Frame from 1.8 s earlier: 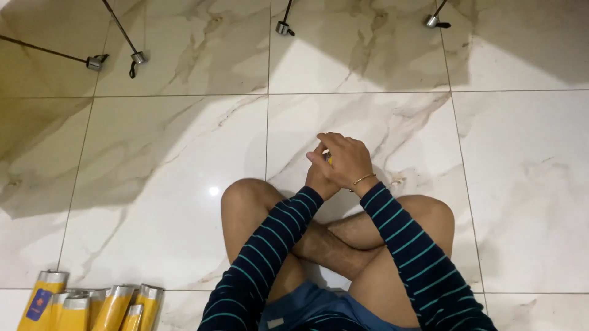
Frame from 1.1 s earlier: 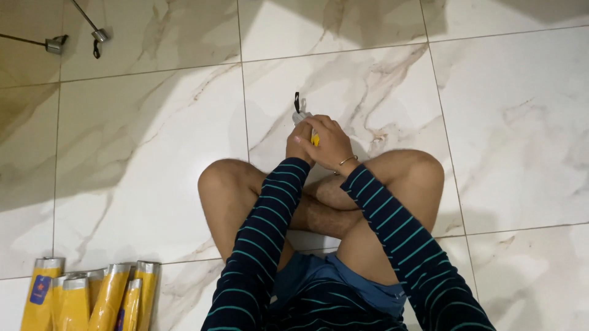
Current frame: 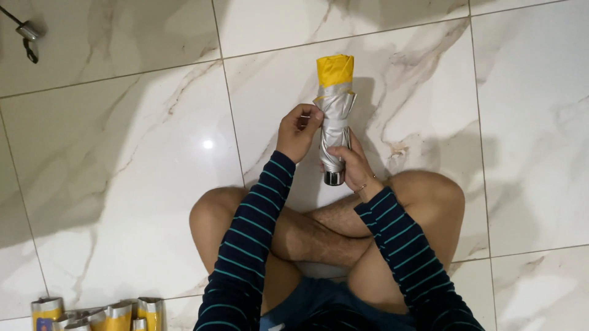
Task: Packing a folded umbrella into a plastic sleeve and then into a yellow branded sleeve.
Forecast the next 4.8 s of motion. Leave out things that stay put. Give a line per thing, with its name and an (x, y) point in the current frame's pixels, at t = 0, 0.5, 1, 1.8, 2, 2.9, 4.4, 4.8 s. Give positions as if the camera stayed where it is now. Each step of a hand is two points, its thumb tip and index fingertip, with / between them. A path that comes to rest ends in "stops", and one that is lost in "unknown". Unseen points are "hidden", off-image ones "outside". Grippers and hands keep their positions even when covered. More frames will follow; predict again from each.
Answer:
folded yellow and silver umbrella: (335, 121) (328, 128) (326, 128) (320, 138) (320, 137) (342, 125) (330, 132) (340, 122)
left hand: (320, 114)/(321, 113) (309, 110)/(309, 107) (315, 116)/(312, 105) (307, 114)/(298, 111) (305, 111)/(295, 108) (330, 141)/(334, 150) (317, 141)/(317, 145) (327, 131)/(325, 137)
right hand: (326, 147)/(329, 134) (322, 151)/(323, 144) (320, 151)/(321, 145) (324, 153)/(312, 163) (323, 154)/(313, 163) (352, 133)/(324, 145) (326, 140)/(323, 144) (332, 129)/(331, 134)

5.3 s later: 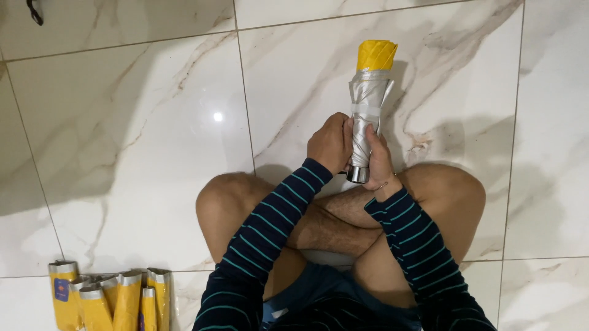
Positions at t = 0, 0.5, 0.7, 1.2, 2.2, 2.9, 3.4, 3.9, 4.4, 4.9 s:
folded yellow and silver umbrella: (366, 111) (363, 113) (362, 113) (364, 114) (370, 111) (373, 107) (374, 107) (360, 112) (332, 130) (337, 137)
left hand: (349, 119)/(349, 127) (352, 120)/(354, 134) (349, 120)/(351, 133) (346, 119)/(353, 133) (359, 128)/(356, 143) (366, 138)/(355, 147) (364, 135)/(355, 152) (360, 114)/(340, 95) (355, 118)/(321, 94) (349, 127)/(351, 102)
right hand: (369, 121)/(353, 131) (361, 127)/(355, 135) (360, 126)/(353, 133) (362, 125)/(351, 136) (370, 120)/(359, 127) (385, 112)/(349, 126) (385, 110)/(356, 130) (360, 123)/(352, 130) (324, 159)/(325, 145) (350, 171)/(324, 166)

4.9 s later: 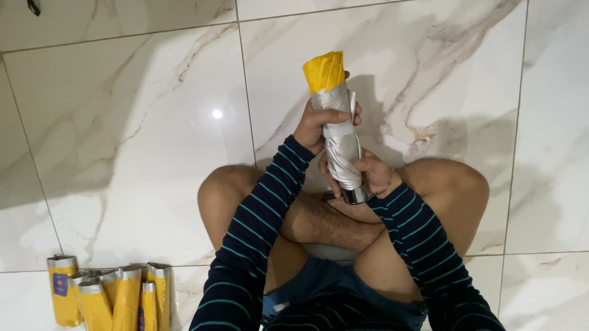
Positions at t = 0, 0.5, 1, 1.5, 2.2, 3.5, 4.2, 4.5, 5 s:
folded yellow and silver umbrella: (339, 128) (351, 113) (347, 113) (343, 117) (342, 117) (330, 121) stops
left hand: (351, 117)/(353, 92) (343, 84)/(317, 66) (345, 96)/(342, 97) (340, 89)/(330, 88) (359, 93)/(321, 74) (342, 96)/(321, 81) (334, 96)/(310, 79) (340, 96)/(318, 80) (344, 99)/(314, 76)
right hand: (351, 162)/(325, 158) (338, 141)/(341, 122) (332, 142)/(346, 119) (328, 141)/(343, 118) (329, 141)/(349, 117) (322, 153)/(325, 135) (316, 153)/(325, 130) (329, 151)/(324, 139) (325, 154)/(326, 140)

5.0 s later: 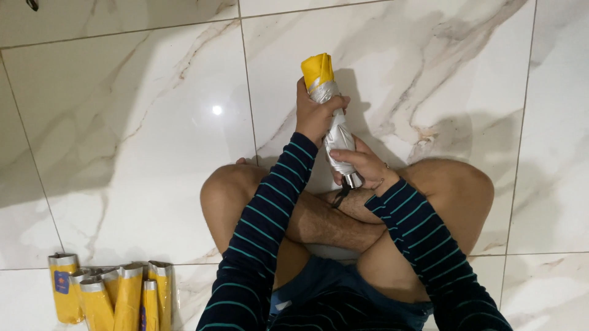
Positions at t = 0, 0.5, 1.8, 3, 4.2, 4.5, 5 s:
folded yellow and silver umbrella: (333, 121) (333, 120) (333, 120) (332, 125) (328, 134) (330, 149) (320, 179)
left hand: (348, 99)/(318, 75) (348, 99)/(303, 57) (345, 102)/(309, 57) (343, 104)/(313, 67) (342, 109)/(302, 70) (342, 125)/(307, 88) (332, 160)/(285, 115)
right hand: (328, 154)/(329, 140) (323, 148)/(326, 129) (323, 147)/(328, 129) (323, 155)/(326, 134) (322, 168)/(325, 156) (328, 186)/(328, 173) (321, 215)/(321, 193)

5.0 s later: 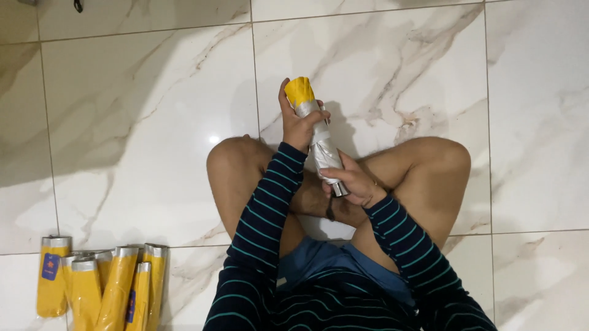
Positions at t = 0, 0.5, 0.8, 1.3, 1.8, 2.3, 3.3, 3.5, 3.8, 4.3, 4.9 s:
folded yellow and silver umbrella: (318, 137) (319, 147) (325, 147) (325, 146) (324, 145) stops
left hand: (329, 113)/(290, 80) (328, 126)/(292, 95) (333, 125)/(296, 93) (330, 123)/(295, 93) (329, 121)/(294, 94) (328, 121)/(295, 94) (327, 121)/(293, 94) (328, 121)/(294, 92) (327, 119)/(294, 89) (327, 121)/(293, 88) (332, 120)/(299, 88)
right hand: (319, 172)/(318, 155) (319, 178)/(322, 168) (323, 175)/(323, 166) (326, 169)/(326, 161) (323, 170)/(324, 156) (323, 165)/(324, 159) (320, 168)/(324, 161) (321, 168)/(325, 161) (317, 174)/(324, 153) (317, 178)/(326, 149) (318, 174)/(322, 157)

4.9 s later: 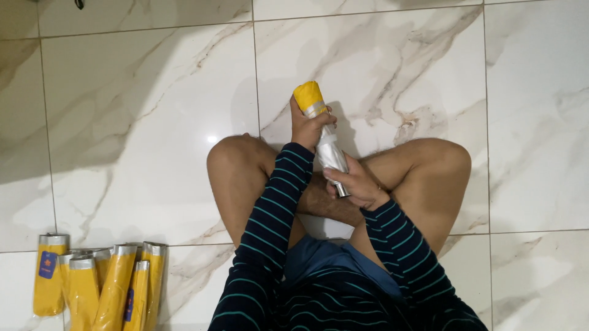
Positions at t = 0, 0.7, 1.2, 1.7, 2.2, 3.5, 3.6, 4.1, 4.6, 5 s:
folded yellow and silver umbrella: (324, 139) (324, 138) (326, 136) (327, 139) (328, 139) (353, 70) (352, 71) stops
left hand: (334, 118)/(301, 86) (335, 119)/(304, 83) (336, 118)/(304, 82) (312, 90)/(304, 82) (330, 96)/(315, 73) (349, 27)/(345, 26) (347, 28)/(345, 27) (356, 30)/(347, 25) (347, 29)/(343, 32) (347, 27)/(347, 32)
right hand: (320, 171)/(324, 155) (319, 171)/(326, 144) (319, 170)/(326, 145) (332, 162)/(323, 160) (323, 173)/(334, 144) (342, 74)/(348, 59) (339, 75)/(345, 60) (336, 81)/(346, 66) (337, 81)/(351, 60) (334, 83)/(351, 62)

